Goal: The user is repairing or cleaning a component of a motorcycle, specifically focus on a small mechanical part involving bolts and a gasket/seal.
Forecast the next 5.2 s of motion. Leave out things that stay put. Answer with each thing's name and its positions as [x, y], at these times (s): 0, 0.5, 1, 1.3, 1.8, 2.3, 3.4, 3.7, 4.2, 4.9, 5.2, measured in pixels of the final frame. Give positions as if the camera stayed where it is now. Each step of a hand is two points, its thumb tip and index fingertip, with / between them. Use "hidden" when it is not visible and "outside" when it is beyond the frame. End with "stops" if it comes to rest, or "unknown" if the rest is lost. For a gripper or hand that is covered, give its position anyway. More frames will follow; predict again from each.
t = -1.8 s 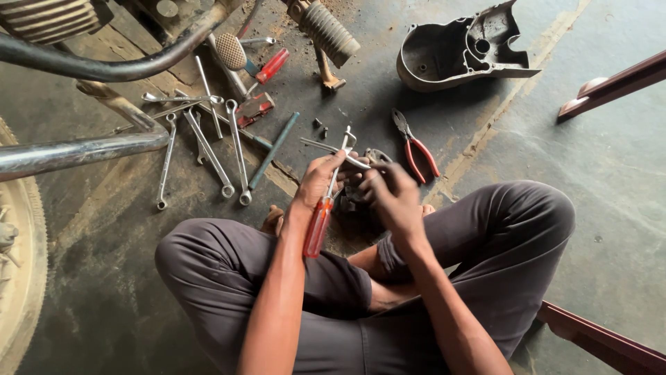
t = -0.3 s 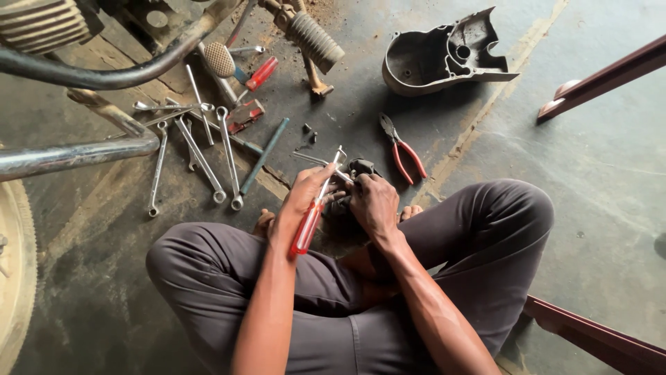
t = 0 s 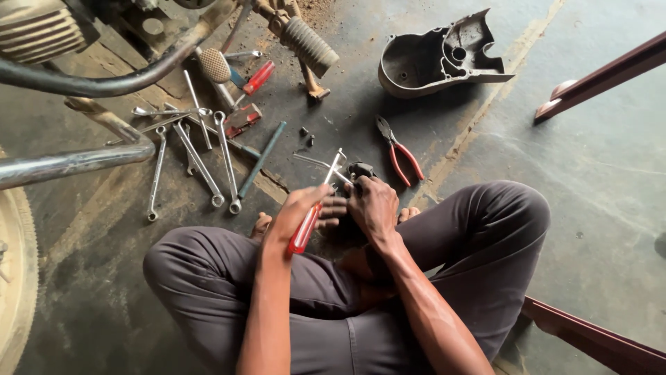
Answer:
long screwdriver with red and clear handle: [314, 208] [319, 213] [327, 215] [328, 208] [332, 216] [332, 213] [337, 206] [323, 206] [314, 207] [347, 201] [356, 199]
curved metal pipe with bracket: [341, 176] [346, 173] [345, 177] [350, 168] [348, 172] [348, 168] [339, 146] [327, 152] [308, 156] [355, 145] [364, 151]
left hand: [324, 185]/[335, 190] [327, 201]/[336, 196] [336, 206]/[338, 210] [336, 203]/[339, 201] [343, 205]/[346, 204] [342, 202]/[348, 194] [349, 198]/[353, 184] [331, 197]/[333, 191] [314, 189]/[322, 184] [359, 198]/[360, 200] [367, 203]/[370, 204]
right hand: [349, 184]/[357, 185] [352, 178]/[360, 175] [353, 183]/[362, 177] [355, 175]/[363, 160] [356, 177]/[365, 168] [358, 174]/[364, 162] [369, 158]/[381, 144] [357, 161]/[368, 149] [358, 161]/[369, 149] [356, 161]/[368, 148] [361, 163]/[364, 169]

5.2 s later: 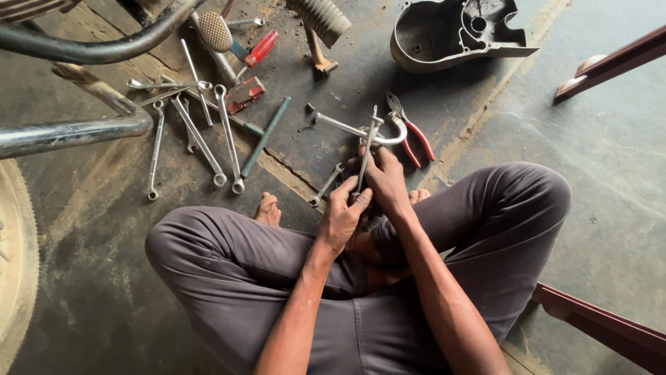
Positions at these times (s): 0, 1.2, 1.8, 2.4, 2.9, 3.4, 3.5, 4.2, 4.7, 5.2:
long screwdriver with red and clear handle: [359, 185] [415, 165] [404, 141] [418, 146] [422, 151] [372, 178] [370, 180] [363, 180] [347, 184] [330, 175]
curved metal pipe with bracket: [367, 135] [407, 114] [396, 72] [428, 54] [425, 93] [355, 162] [336, 137] [392, 161] [380, 164] [356, 154]
left hand: [371, 190]/[374, 191] [348, 175]/[361, 170] [338, 185]/[349, 187] [340, 189]/[349, 189] [340, 190]/[350, 191] [335, 189]/[344, 186] [328, 186]/[339, 180] [352, 181]/[351, 155] [323, 167]/[345, 178] [337, 166]/[345, 166]
right hand: [364, 148]/[368, 154] [412, 172]/[397, 171] [400, 148]/[390, 147] [403, 158]/[394, 160] [421, 165]/[416, 160] [368, 195]/[373, 187] [367, 191]/[375, 177] [359, 194]/[365, 180] [349, 196]/[357, 181] [334, 194]/[342, 183]

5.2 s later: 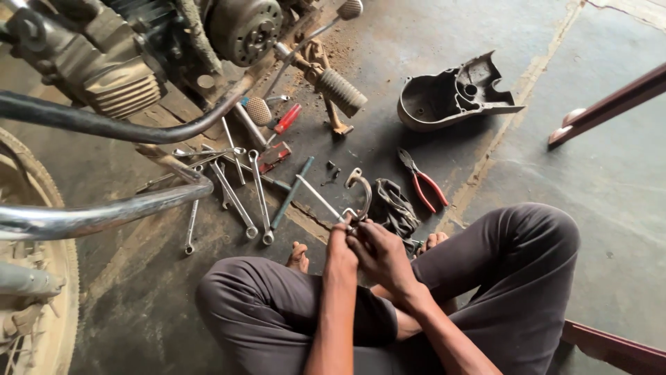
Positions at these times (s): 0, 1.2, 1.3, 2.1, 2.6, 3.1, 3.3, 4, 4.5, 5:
long screwdriver with red and clear handle: [347, 224] [406, 232] stops
curved metal pipe with bracket: [366, 203] [350, 196] [354, 198] [349, 190] [345, 186] [343, 185] [349, 184] [340, 200] [358, 179] [364, 181]
left hand: [348, 213]/[356, 213] [319, 216]/[326, 211] [322, 215]/[327, 212] [319, 217]/[323, 216] [325, 217]/[327, 213] [322, 216]/[325, 212] [321, 215]/[322, 214] [339, 208]/[324, 191] [325, 204]/[321, 194] [328, 205]/[331, 199]
right hand: [349, 240]/[357, 231] [345, 211]/[344, 209] [344, 210]/[344, 210] [343, 194]/[354, 201] [340, 193]/[353, 200] [337, 194]/[349, 198] [339, 191]/[351, 196] [347, 193]/[343, 208] [368, 177]/[363, 183] [373, 172]/[371, 179]

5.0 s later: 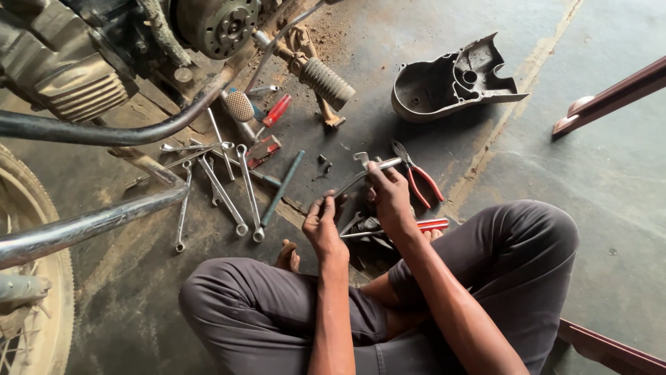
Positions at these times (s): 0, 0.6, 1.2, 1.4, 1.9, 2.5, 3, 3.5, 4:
curved metal pipe with bracket: [365, 173] [375, 167] [374, 167] [372, 168] [374, 168] [390, 157] [403, 164] stops
dark grey rag: [377, 221] [377, 221] [377, 221] [377, 221] [377, 221] [386, 228] [404, 204] [415, 199] [427, 204]
left hand: [329, 198]/[332, 192] [321, 205]/[324, 200] [323, 205]/[326, 201] [323, 206]/[328, 201] [323, 205]/[327, 201] [366, 215]/[361, 206] [349, 193]/[349, 190] [345, 194]/[344, 177] [362, 194]/[354, 178]
right hand: [374, 164]/[373, 172] [360, 174]/[362, 173] [357, 175]/[365, 175] [354, 176]/[363, 176] [353, 176]/[361, 174] [376, 160]/[377, 167] [407, 158]/[403, 159] stops

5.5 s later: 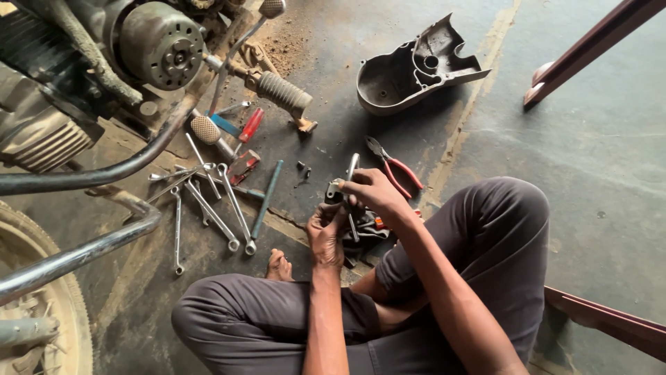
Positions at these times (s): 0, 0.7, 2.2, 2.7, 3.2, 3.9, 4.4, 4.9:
curved metal pipe with bracket: [349, 185] [350, 179] [373, 161] [344, 174] [344, 181] [372, 167] [355, 183] [339, 195]
dark grey rag: [359, 224] [350, 216] [347, 209] [344, 211] [340, 215] [339, 212] [339, 215] [338, 224]
left hand: [344, 207]/[342, 204] [340, 201]/[333, 199] [366, 211]/[360, 206] [342, 205]/[335, 201] [340, 202]/[334, 204] [359, 217]/[354, 213] [330, 207]/[323, 193] [333, 197]/[331, 199]
right hand: [343, 184]/[343, 192] [352, 163]/[351, 169] [395, 130]/[388, 131] [349, 163]/[342, 163] [345, 165]/[336, 171] [393, 130]/[377, 134] [356, 155]/[347, 161] [331, 175]/[328, 183]

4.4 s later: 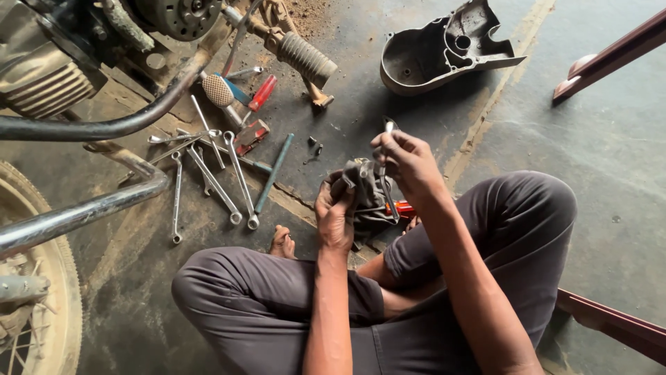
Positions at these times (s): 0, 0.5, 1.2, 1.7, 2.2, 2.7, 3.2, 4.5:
curved metal pipe with bracket: [383, 165] [364, 175] [373, 175] [371, 179] [374, 177] [372, 180] [390, 166] [368, 175]
left hand: [352, 187]/[345, 172] [357, 177]/[354, 179] [352, 191]/[353, 171] [361, 175]/[360, 181] [362, 191]/[361, 177] [356, 176]/[355, 183] [349, 178]/[356, 183] [338, 174]/[345, 175]
right hand: [388, 135]/[377, 141] [359, 154]/[354, 162] [368, 147]/[363, 155] [363, 151]/[360, 162] [368, 147]/[363, 154] [364, 150]/[360, 161] [395, 130]/[385, 142] [369, 147]/[363, 157]

